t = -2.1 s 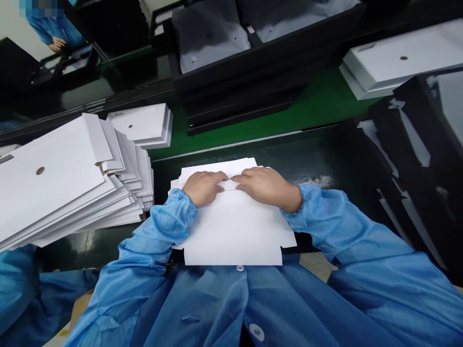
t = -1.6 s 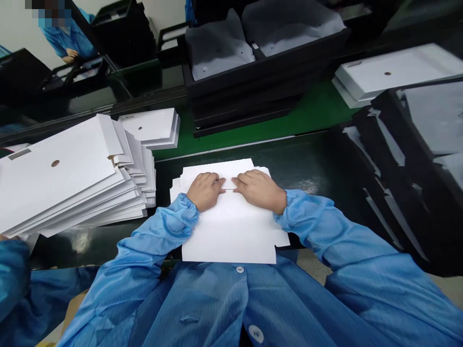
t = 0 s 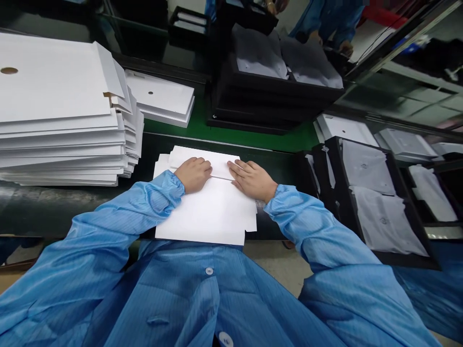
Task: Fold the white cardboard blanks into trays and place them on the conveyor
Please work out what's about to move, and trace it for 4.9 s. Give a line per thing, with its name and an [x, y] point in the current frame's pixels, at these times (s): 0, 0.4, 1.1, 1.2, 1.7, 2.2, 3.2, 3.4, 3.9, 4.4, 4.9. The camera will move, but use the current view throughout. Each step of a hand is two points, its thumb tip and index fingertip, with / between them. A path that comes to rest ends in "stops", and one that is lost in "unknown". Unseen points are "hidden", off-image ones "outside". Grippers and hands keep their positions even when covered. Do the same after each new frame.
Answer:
white cardboard tray blank with round hole: [208, 203] [208, 204] [209, 205] [209, 205] [201, 203] [199, 207] [204, 203] stops
left hand: [211, 175]/[211, 172] [210, 175]/[210, 172] [209, 175]/[208, 171] [209, 175]/[209, 170] [183, 170]/[185, 165] [182, 173]/[188, 167] [170, 168]/[184, 169] [170, 168]/[185, 167] [179, 168]/[184, 168] stops
right hand: [235, 183]/[228, 170] [232, 181]/[226, 171] [237, 180]/[240, 181] [237, 180]/[240, 181] [198, 172]/[196, 160] [191, 176]/[193, 168] [201, 175]/[202, 168] [232, 177]/[233, 174] [243, 176]/[239, 173] [245, 176]/[243, 177] [245, 182]/[242, 184]

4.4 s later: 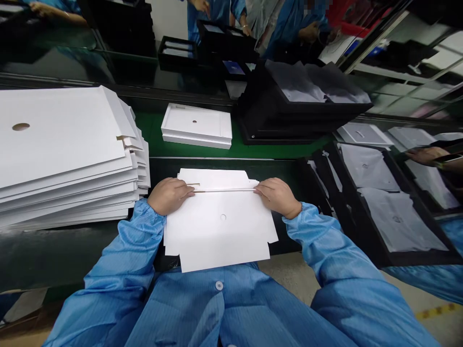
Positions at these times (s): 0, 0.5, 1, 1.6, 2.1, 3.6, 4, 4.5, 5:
white cardboard tray blank with round hole: [223, 222] [221, 224] [221, 225] [220, 226] [222, 227] [238, 216] [214, 215] [213, 226] [207, 223]
left hand: [194, 193]/[193, 191] [194, 193]/[193, 190] [195, 193]/[194, 191] [194, 192]/[195, 192] [196, 196]/[195, 194] [192, 203]/[195, 188] [183, 169]/[185, 159] [188, 180]/[193, 172] [190, 175]/[194, 168]
right hand: [256, 190]/[253, 191] [258, 196]/[254, 198] [259, 200]/[255, 201] [258, 199]/[257, 202] [241, 199]/[238, 197] [273, 205]/[267, 203] [249, 219]/[246, 220] [226, 178]/[229, 185] [229, 177]/[228, 183]

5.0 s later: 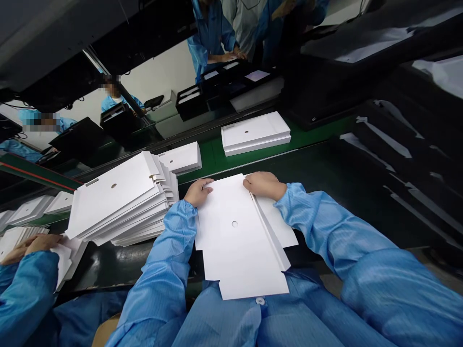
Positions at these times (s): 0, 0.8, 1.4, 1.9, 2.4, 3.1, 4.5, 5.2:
white cardboard tray blank with round hole: [236, 227] [237, 232] [235, 235] [240, 249] [241, 253] [239, 247] [234, 243] [236, 245]
left hand: [211, 188]/[214, 181] [211, 192]/[214, 182] [207, 198]/[209, 191] [222, 220]/[218, 212] [227, 220]/[226, 206] [216, 205]/[222, 199] [216, 201]/[218, 195] [218, 203]/[219, 196]
right hand: [245, 180]/[248, 186] [247, 184]/[251, 189] [241, 195]/[231, 179] [241, 207]/[241, 203] [234, 213]/[234, 203] [226, 197]/[229, 197] [226, 202]/[228, 195] [229, 200]/[228, 194]

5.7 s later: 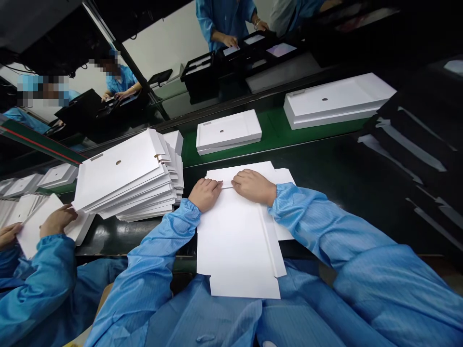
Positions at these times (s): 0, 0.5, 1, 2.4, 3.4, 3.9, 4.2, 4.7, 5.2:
white cardboard tray blank with round hole: [234, 230] [236, 231] [239, 230] [244, 230] [229, 216] [231, 224] [234, 237] [238, 236] [240, 222]
left hand: [221, 188]/[221, 185] [219, 186]/[223, 183] [219, 187]/[226, 184] [218, 186]/[223, 182] [219, 191]/[221, 184] [218, 197]/[222, 196] [227, 216]/[229, 213] [208, 215]/[209, 208] [210, 201]/[216, 199]
right hand: [235, 184]/[236, 186] [239, 184]/[241, 185] [247, 184]/[252, 185] [255, 185]/[259, 185] [258, 181]/[258, 179] [260, 194]/[260, 190] [260, 198]/[254, 197] [255, 199]/[254, 201] [267, 188]/[262, 191]

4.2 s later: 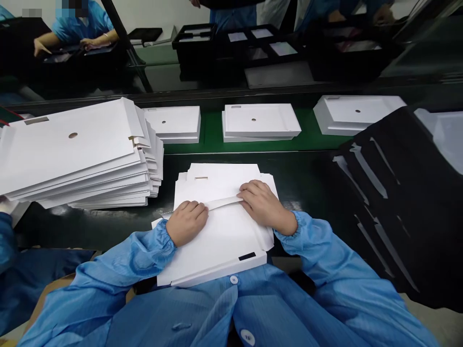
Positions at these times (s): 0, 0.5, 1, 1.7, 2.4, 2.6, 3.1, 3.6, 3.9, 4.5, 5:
white cardboard tray blank with round hole: [211, 238] [215, 237] [219, 223] [220, 237] [226, 236] [225, 233] [221, 236] stops
left hand: [206, 216]/[208, 212] [185, 213]/[187, 205] [190, 198]/[196, 196] [214, 218]/[211, 204] [222, 212]/[224, 204] [220, 208]/[224, 206] [218, 205]/[221, 192] [216, 204]/[218, 196] [215, 202]/[217, 198] [214, 204]/[218, 196] [216, 202]/[214, 201]
right hand: [241, 201]/[236, 199] [237, 201]/[235, 203] [249, 191]/[243, 193] [243, 230]/[247, 214] [238, 214]/[239, 207] [240, 207]/[241, 209] [237, 205]/[236, 197] [235, 210]/[237, 201] [236, 208]/[237, 203] [244, 206]/[246, 207] [250, 210]/[255, 206]

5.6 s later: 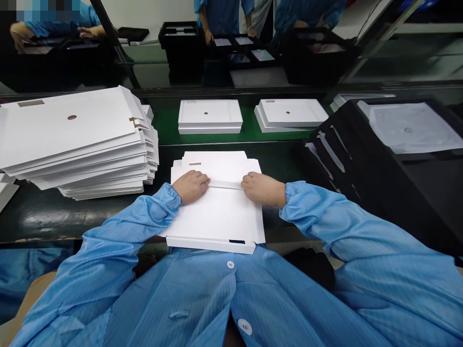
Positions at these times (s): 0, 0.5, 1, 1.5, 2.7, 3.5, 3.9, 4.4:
left hand: [208, 185]/[208, 183] [209, 185]/[210, 182] [196, 189]/[197, 184] [196, 190]/[198, 185] [193, 191]/[194, 188] [187, 193]/[189, 193] [186, 191]/[190, 190] [182, 185]/[184, 186]
right hand: [249, 190]/[251, 193] [248, 185]/[256, 187] [206, 188]/[205, 184] [201, 187]/[204, 191] [203, 188]/[202, 190] [202, 190]/[203, 193] [202, 189]/[204, 192] [221, 187]/[224, 188]

